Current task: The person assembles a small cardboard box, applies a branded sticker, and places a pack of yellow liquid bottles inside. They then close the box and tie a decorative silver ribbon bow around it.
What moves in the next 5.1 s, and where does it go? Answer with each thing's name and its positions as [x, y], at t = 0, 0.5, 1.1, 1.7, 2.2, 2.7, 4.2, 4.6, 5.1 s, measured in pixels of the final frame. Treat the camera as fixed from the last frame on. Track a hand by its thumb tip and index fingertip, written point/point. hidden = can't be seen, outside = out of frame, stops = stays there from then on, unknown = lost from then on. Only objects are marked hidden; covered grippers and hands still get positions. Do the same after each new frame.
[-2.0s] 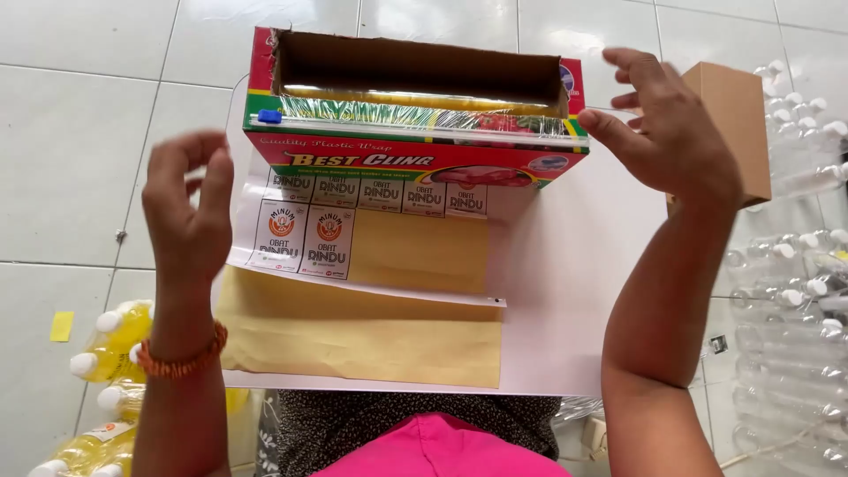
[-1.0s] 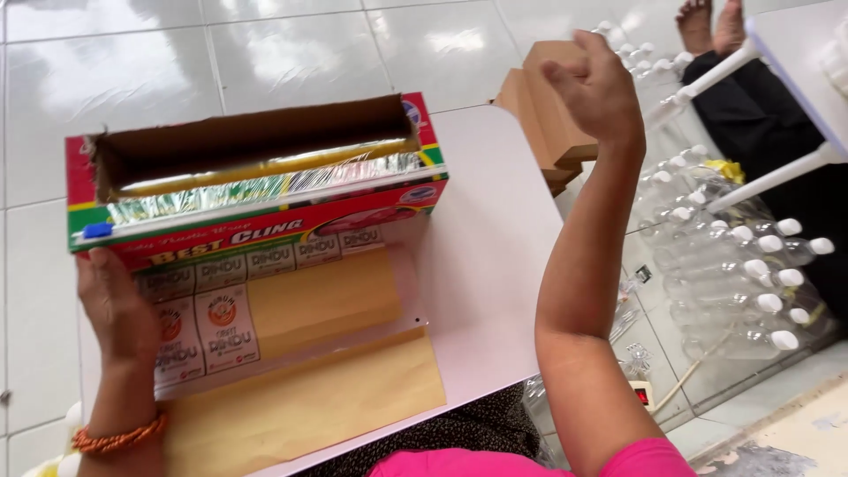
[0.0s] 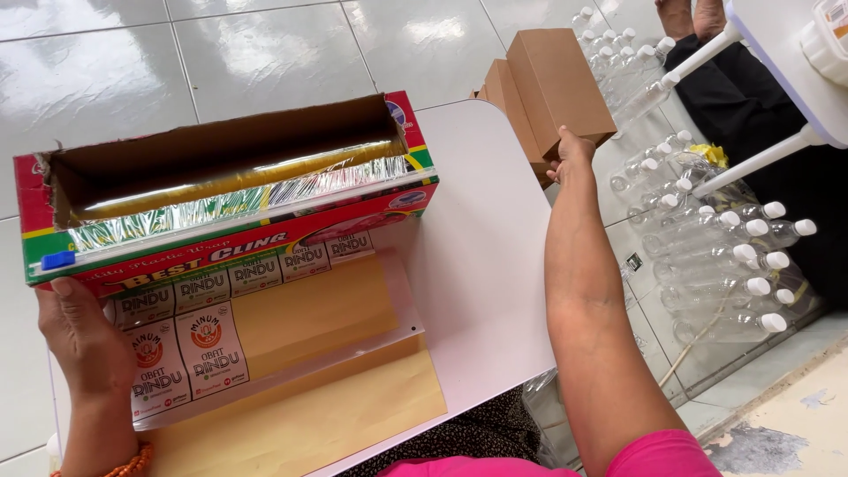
brown cardboard box: [560, 90] [563, 88] [564, 93] [555, 96] [548, 95] [583, 75] [339, 324] [415, 321] [415, 321]
left hand: [59, 289]/[77, 243] [59, 287]/[78, 242] [56, 285]/[82, 248] [49, 287]/[70, 247] [56, 282]/[70, 245] [55, 274]/[73, 243] [50, 288]/[45, 234] [62, 294]/[42, 247] unknown
right hand: [565, 127]/[563, 141] [573, 125]/[569, 126] [583, 122]/[579, 123] [588, 127]/[573, 143] [573, 132]/[573, 133] [625, 141]/[623, 134] [470, 315]/[470, 322] [549, 298]/[552, 287] outside

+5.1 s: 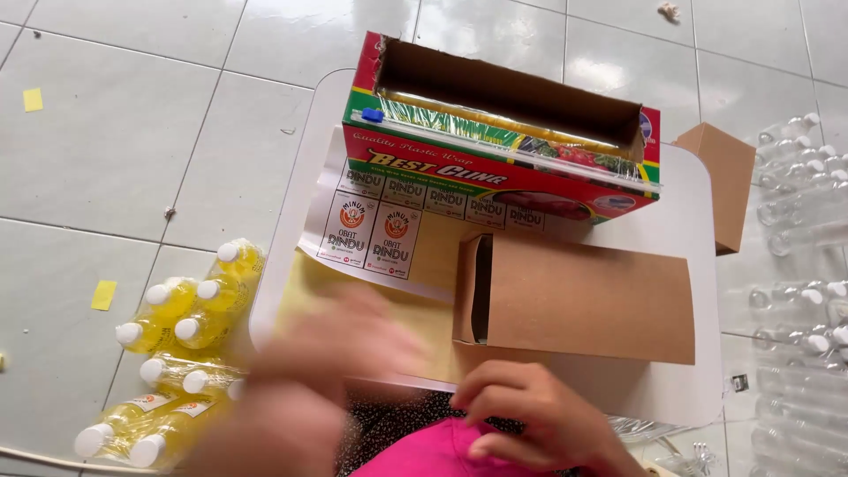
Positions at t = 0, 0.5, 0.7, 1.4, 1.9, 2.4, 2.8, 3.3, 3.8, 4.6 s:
white Obat Rindu sticker: [394, 240] [394, 240] [394, 240] [394, 240] [394, 240] [394, 240] [394, 240] [394, 240] [394, 240] [404, 221]
right hand: [489, 436]/[490, 398] [449, 413]/[450, 397] [437, 415]/[443, 403] [411, 408]/[423, 402] [406, 403]/[426, 399] [407, 404]/[419, 399] [408, 404]/[420, 400] [444, 414]/[433, 406] [458, 216]/[468, 211] [435, 199]/[449, 195]

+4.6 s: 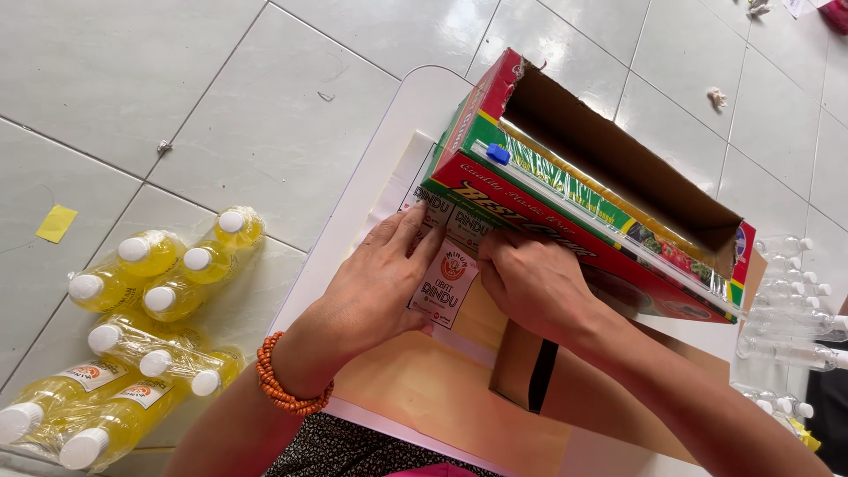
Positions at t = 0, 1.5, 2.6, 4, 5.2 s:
brown cardboard box: [610, 391] [610, 391] [585, 385] [648, 417] [652, 422]
white Obat Rindu sticker: [445, 282] outside outside outside [601, 464]
left hand: [419, 329]/[438, 230] [555, 448]/[575, 381] [511, 422]/[520, 365] [601, 470]/[638, 461] [576, 447]/[607, 431]
right hand: [482, 263]/[496, 261] outside outside [619, 473]/[623, 476] outside/[624, 476]

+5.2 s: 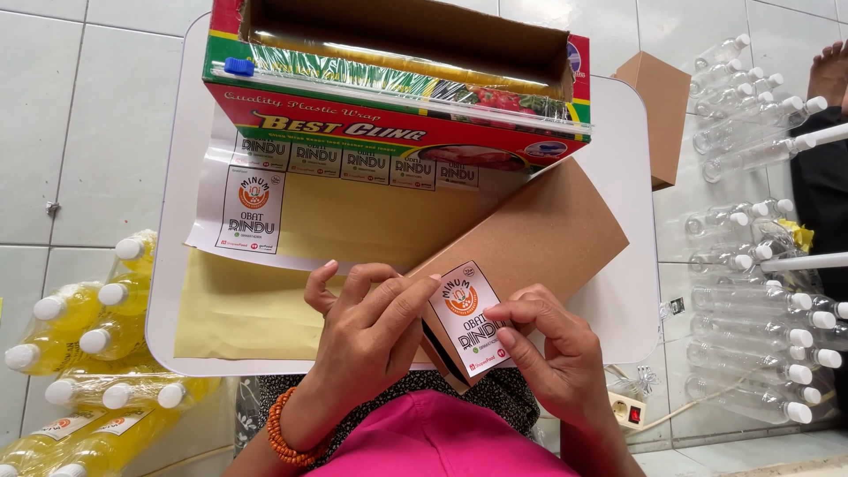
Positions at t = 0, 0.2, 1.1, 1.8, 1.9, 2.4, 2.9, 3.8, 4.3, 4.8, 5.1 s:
left hand: [425, 309]/[439, 282] [423, 306]/[438, 281] [397, 300]/[420, 276] [401, 302]/[425, 279] [401, 302]/[426, 277] [405, 309]/[425, 287] [407, 312]/[425, 288] [409, 310]/[424, 290] [407, 311]/[426, 287] [448, 310]/[456, 270] [440, 307]/[456, 274]
right hand: [499, 337]/[488, 320] [495, 332]/[486, 314] [502, 328]/[485, 310] [505, 326]/[487, 306] [502, 324]/[484, 307] [499, 326]/[480, 308] [495, 325]/[479, 307] [487, 319]/[476, 304] [482, 318]/[475, 305] [487, 320]/[480, 303] [506, 324]/[503, 299]

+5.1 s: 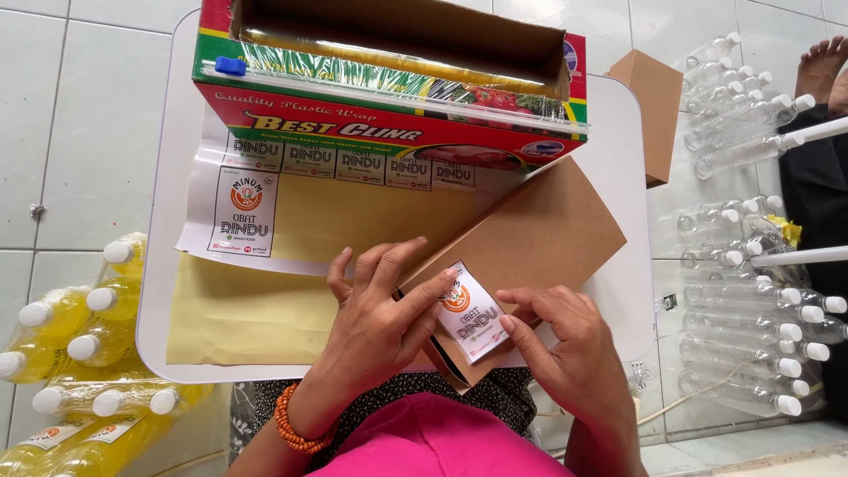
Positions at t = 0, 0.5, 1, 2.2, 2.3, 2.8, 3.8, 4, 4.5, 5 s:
brown cardboard box: [511, 268] [519, 274] [516, 267] [529, 268] [528, 268] [529, 278] [522, 281] [518, 281] [532, 288] [542, 308]
white Obat Rindu sticker: [468, 311] [475, 324] [487, 324] [501, 357] stops
left hand: [438, 307]/[454, 274] [453, 324]/[470, 278] [503, 418]/[495, 307] [472, 301]/[446, 226] [454, 277]/[417, 202] [434, 257]/[386, 180] [441, 253]/[430, 245] [440, 249]/[433, 244] [454, 251]/[449, 239] [451, 247]/[446, 243]
right hand: [504, 324]/[501, 299] [529, 292]/[556, 250] [528, 294]/[540, 249] [527, 294]/[533, 244] [528, 296]/[533, 245] [528, 301]/[532, 251] [521, 304]/[524, 256] [519, 301]/[524, 255] [681, 110]/[670, 112] [628, 119]/[618, 122]

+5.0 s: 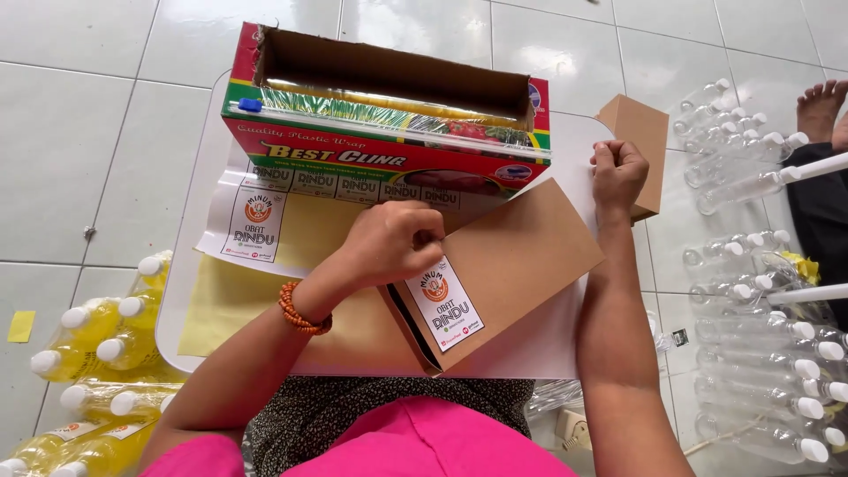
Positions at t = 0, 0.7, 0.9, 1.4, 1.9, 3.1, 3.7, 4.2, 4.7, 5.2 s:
brown cardboard box: [493, 272] [493, 272] [493, 272] [493, 272] [493, 272] [493, 272] [493, 272] [493, 272] [497, 285] [504, 300]
white Obat Rindu sticker: [444, 302] [444, 302] [444, 302] [444, 302] [444, 302] [444, 302] [444, 302] [444, 302] [449, 330] [469, 363]
left hand: [437, 248]/[433, 245] [451, 334]/[479, 275] [447, 362]/[473, 280] [451, 362]/[474, 279] [450, 337]/[467, 272] [456, 379]/[487, 288] [449, 330]/[461, 243] [463, 251]/[515, 244] [446, 264]/[524, 334] [471, 296]/[532, 361]

